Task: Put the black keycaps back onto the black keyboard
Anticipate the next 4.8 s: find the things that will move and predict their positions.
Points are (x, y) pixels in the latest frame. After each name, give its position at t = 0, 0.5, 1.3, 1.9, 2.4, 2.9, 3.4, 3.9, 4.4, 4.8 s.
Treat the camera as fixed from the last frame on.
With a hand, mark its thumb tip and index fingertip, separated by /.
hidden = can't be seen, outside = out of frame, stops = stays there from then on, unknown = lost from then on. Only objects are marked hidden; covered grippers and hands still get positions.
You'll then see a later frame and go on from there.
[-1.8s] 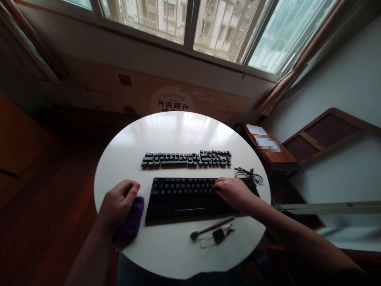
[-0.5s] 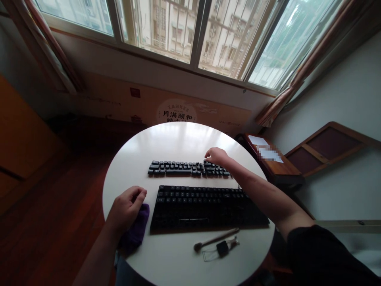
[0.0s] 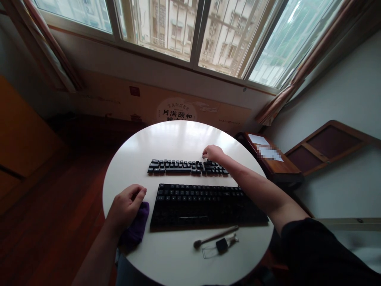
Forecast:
black keycap: (205, 159) (205, 154) (225, 196) (225, 196) (225, 188) hidden hidden hidden hidden hidden
black keycap: hidden hidden (211, 159) (211, 159) (211, 159) (211, 159) (207, 158) (208, 150) (231, 193) (230, 195)
right hand: (204, 157)/(204, 156) (204, 152)/(206, 153) (225, 202)/(224, 201) (227, 200)/(225, 202) (226, 203)/(227, 204) (217, 157)/(214, 157) (210, 157)/(206, 158) (211, 151)/(206, 152) (235, 198)/(230, 198) (232, 199)/(228, 202)

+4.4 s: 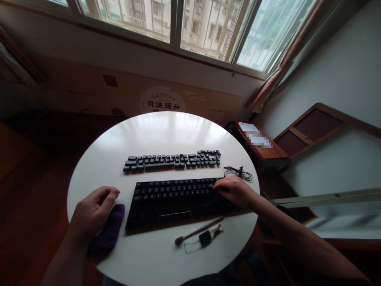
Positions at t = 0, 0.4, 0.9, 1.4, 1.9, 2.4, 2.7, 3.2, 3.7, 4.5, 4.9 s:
black keycap: (199, 152) (199, 152) (199, 152) (199, 152) (198, 152) (221, 177) (222, 185) (221, 186) hidden hidden hidden
black keycap: hidden hidden hidden hidden hidden (202, 151) (202, 151) (202, 151) (202, 151) (213, 151) (225, 184)
right hand: (219, 191)/(213, 191) (216, 192)/(212, 195) (217, 195)/(213, 199) (204, 149)/(203, 149) (199, 152)/(198, 152) (226, 179)/(221, 179) (225, 191)/(221, 188) (224, 191)/(222, 192) (219, 157)/(215, 157) (214, 153)/(211, 151) (227, 188)/(224, 185)

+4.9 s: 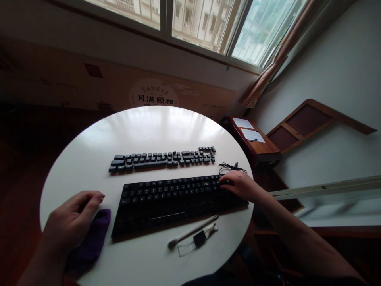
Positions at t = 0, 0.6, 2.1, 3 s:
black keycap: (201, 149) (201, 149) (210, 151) (223, 185)
right hand: (223, 187)/(219, 184) (220, 188)/(219, 190) (211, 153)/(210, 153) (228, 188)/(227, 193)

